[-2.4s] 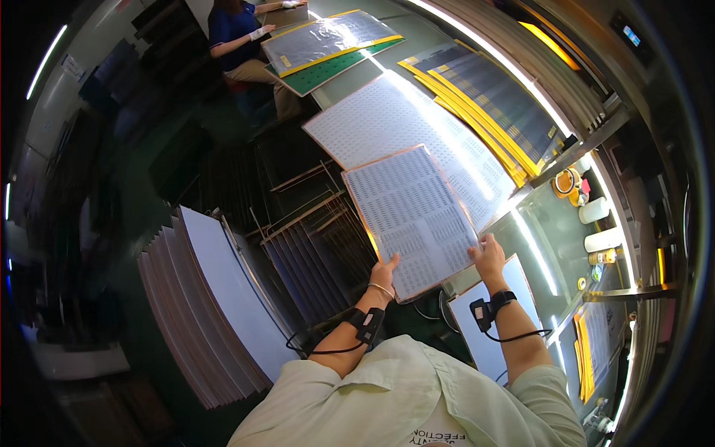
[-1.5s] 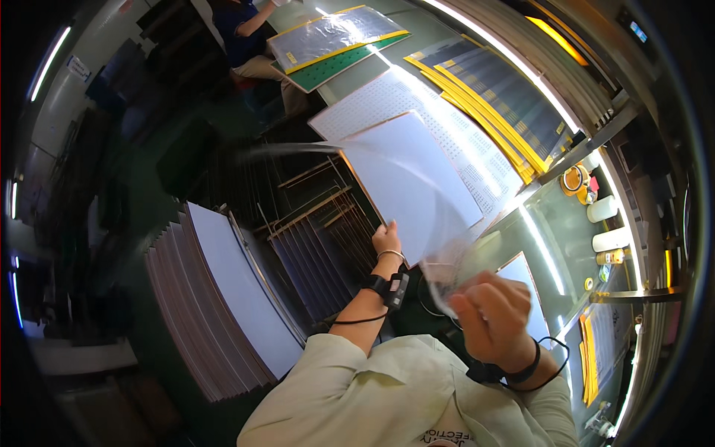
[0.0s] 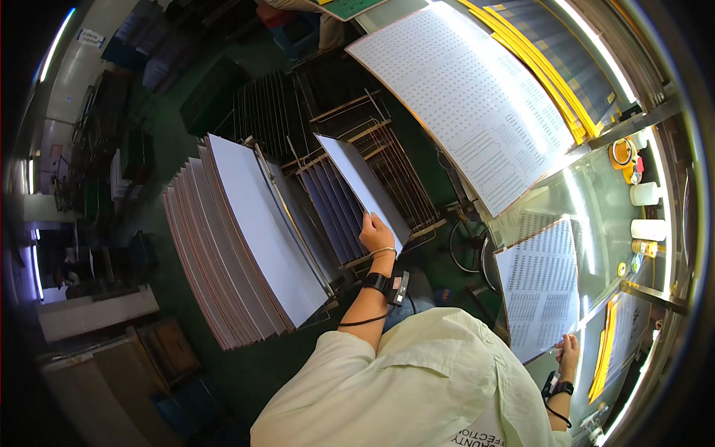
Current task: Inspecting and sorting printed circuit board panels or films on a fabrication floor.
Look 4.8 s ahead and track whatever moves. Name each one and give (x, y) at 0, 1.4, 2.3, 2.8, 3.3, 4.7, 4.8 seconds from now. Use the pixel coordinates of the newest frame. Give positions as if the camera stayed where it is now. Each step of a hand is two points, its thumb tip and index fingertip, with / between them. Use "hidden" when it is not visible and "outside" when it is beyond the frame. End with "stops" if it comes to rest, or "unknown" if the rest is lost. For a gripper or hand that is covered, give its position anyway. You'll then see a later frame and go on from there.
small printed transparent film: (536, 279) (529, 288) (505, 282) (524, 287) (521, 285) (528, 289) (528, 288)
left hand: (374, 214)/(372, 213) (415, 206)/(402, 209) (469, 235)/(466, 240) (484, 243)/(480, 241) (482, 243)/(479, 241) (473, 249)/(477, 234) (474, 249)/(478, 234)
right hand: (568, 336)/(565, 337) (568, 343)/(563, 344) (484, 365)/(477, 367) (500, 367)/(499, 370) (497, 363)/(495, 368) (551, 341)/(565, 335) (555, 338)/(568, 332)

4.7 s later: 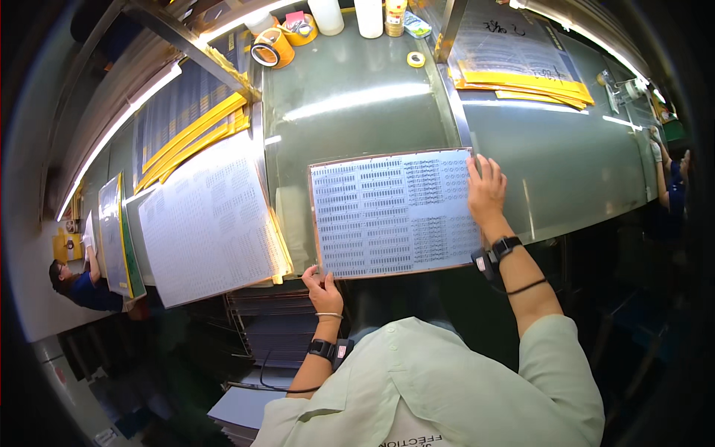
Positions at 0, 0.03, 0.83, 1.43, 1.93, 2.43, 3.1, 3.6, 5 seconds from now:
small printed transparent film: (394, 215) (394, 214) (394, 214) (394, 214) (397, 210) (402, 190) hidden hidden hidden
small white copper-edged panel: (394, 213) (394, 213) (394, 213) (394, 213) (397, 211) (401, 192) hidden hidden hidden
left hand: (328, 275)/(314, 269) (328, 275)/(314, 268) (330, 187)/(311, 169) (323, 189)/(304, 171) (327, 265)/(332, 274) (311, 260)/(315, 265) (247, 297)/(251, 295) (279, 439)/(285, 441) outside
right hand: (474, 187)/(472, 166) (473, 179)/(471, 158) (475, 172)/(470, 150) (479, 214)/(478, 192) (478, 251)/(472, 257) (495, 271)/(491, 267) outside (209, 165)/(214, 165) (334, 381)/(343, 379)

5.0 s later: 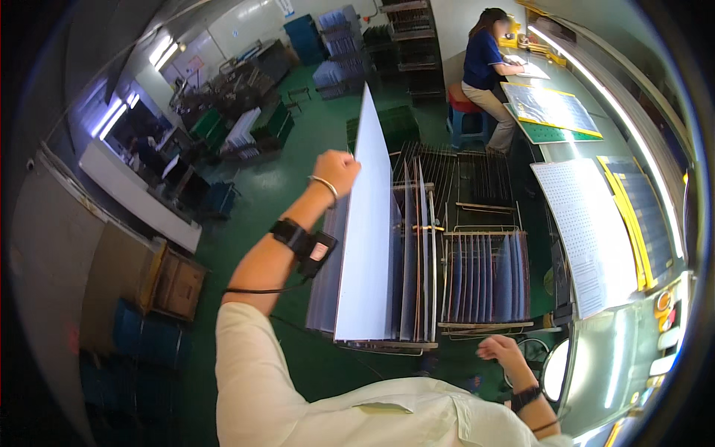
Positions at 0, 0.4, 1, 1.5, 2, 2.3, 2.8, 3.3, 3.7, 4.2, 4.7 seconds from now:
large film with dense grid print: (589, 232) (589, 232) (589, 232) (589, 232) (589, 232) (589, 232) (589, 232) (589, 232) (576, 238) (591, 222) (628, 197)
large white copper-edged panel: (366, 229) (375, 176) (600, 219) (585, 398) (589, 385) (612, 354) stops
left hand: (357, 166)/(351, 172) (282, 71)/(289, 89) (451, 182)/(474, 185) (547, 376)/(540, 383) (545, 385)/(533, 392) (531, 361)/(525, 365) (540, 257)/(546, 264) (538, 252)/(541, 262) (536, 252)/(539, 262) (537, 236)/(530, 232) unknown
right hand: (489, 341)/(482, 348) (471, 257)/(443, 250) (623, 328)/(623, 314) unknown

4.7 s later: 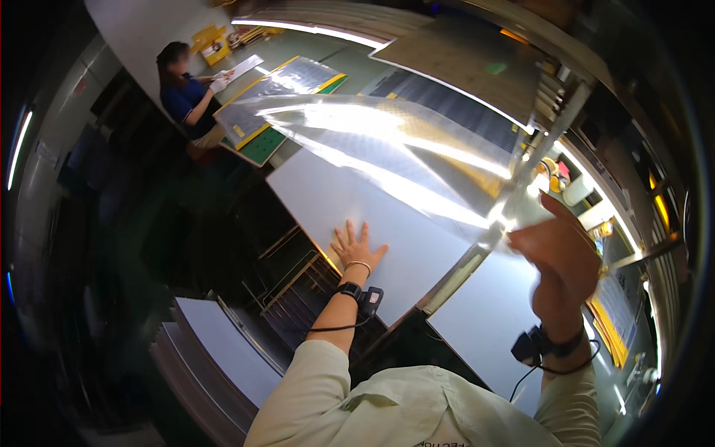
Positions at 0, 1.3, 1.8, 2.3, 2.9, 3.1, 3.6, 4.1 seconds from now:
large film with dense grid print: (397, 156) (510, 305) (508, 309) (521, 320) (518, 333) stops
right hand: (538, 241)/(529, 244) (507, 359)/(520, 345) (583, 317)/(590, 315) (575, 366)/(578, 366) (519, 427)/(519, 430) stops

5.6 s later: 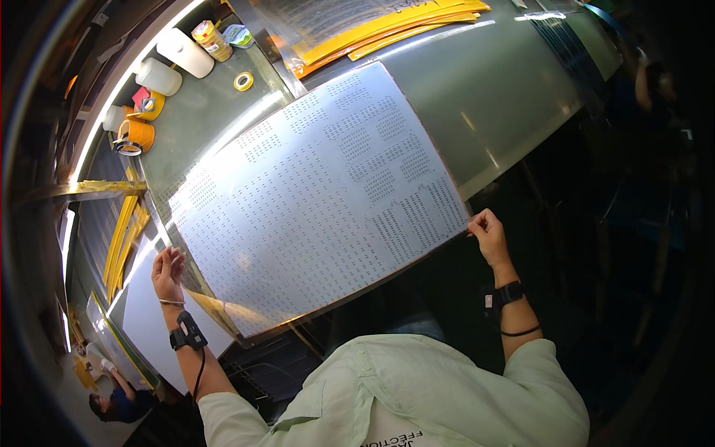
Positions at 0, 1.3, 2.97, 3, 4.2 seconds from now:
large film with dense grid print: (313, 201) (324, 212) (328, 209) (328, 209) hidden
large white copper-edged panel: (156, 324) (156, 324) (156, 324) (156, 324) (172, 311)
large white copper-edged panel: (318, 201) (318, 201) (318, 201) (318, 201) (323, 167)
left hand: (164, 254)/(168, 248) (199, 214)/(191, 217) (220, 236)/(196, 236) (226, 244)/(201, 243) (216, 343)/(227, 328)
right hand: (470, 224)/(475, 226) (495, 215)/(494, 203) (479, 226)/(486, 199) (485, 235)/(492, 210) (353, 51)/(350, 38)

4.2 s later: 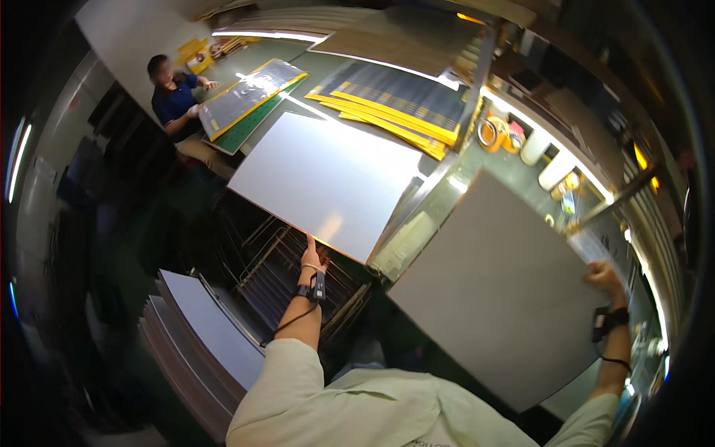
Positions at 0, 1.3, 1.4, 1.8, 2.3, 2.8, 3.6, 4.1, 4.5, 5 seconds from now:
large white copper-edged panel: (326, 181) (267, 181) (279, 191) (315, 192) (320, 197) (330, 199) (340, 195) stops
large white copper-edged panel: (503, 291) (449, 284) stops
large film with sparse print: hidden (262, 183) (275, 192) (314, 192) (311, 173) (310, 74) (472, 302) (477, 307) (487, 311) (495, 315)
left hand: (307, 234)/(319, 242) (224, 234)/(261, 198) (236, 232)/(269, 200) (300, 237)/(320, 223) (291, 229)/(312, 223) (299, 234)/(297, 245) (342, 248)/(335, 235) (338, 265)/(336, 263) (393, 230)/(389, 230) (408, 220)/(410, 219)
right hand: (586, 279)/(590, 274) (373, 238)/(344, 233) (373, 240)/(342, 239) (354, 289)/(348, 255) (349, 228)/(349, 227) (374, 44)/(362, 40) (477, 386)/(475, 379) (491, 403)/(487, 404) (499, 408)/(497, 406) (510, 407)/(511, 411)

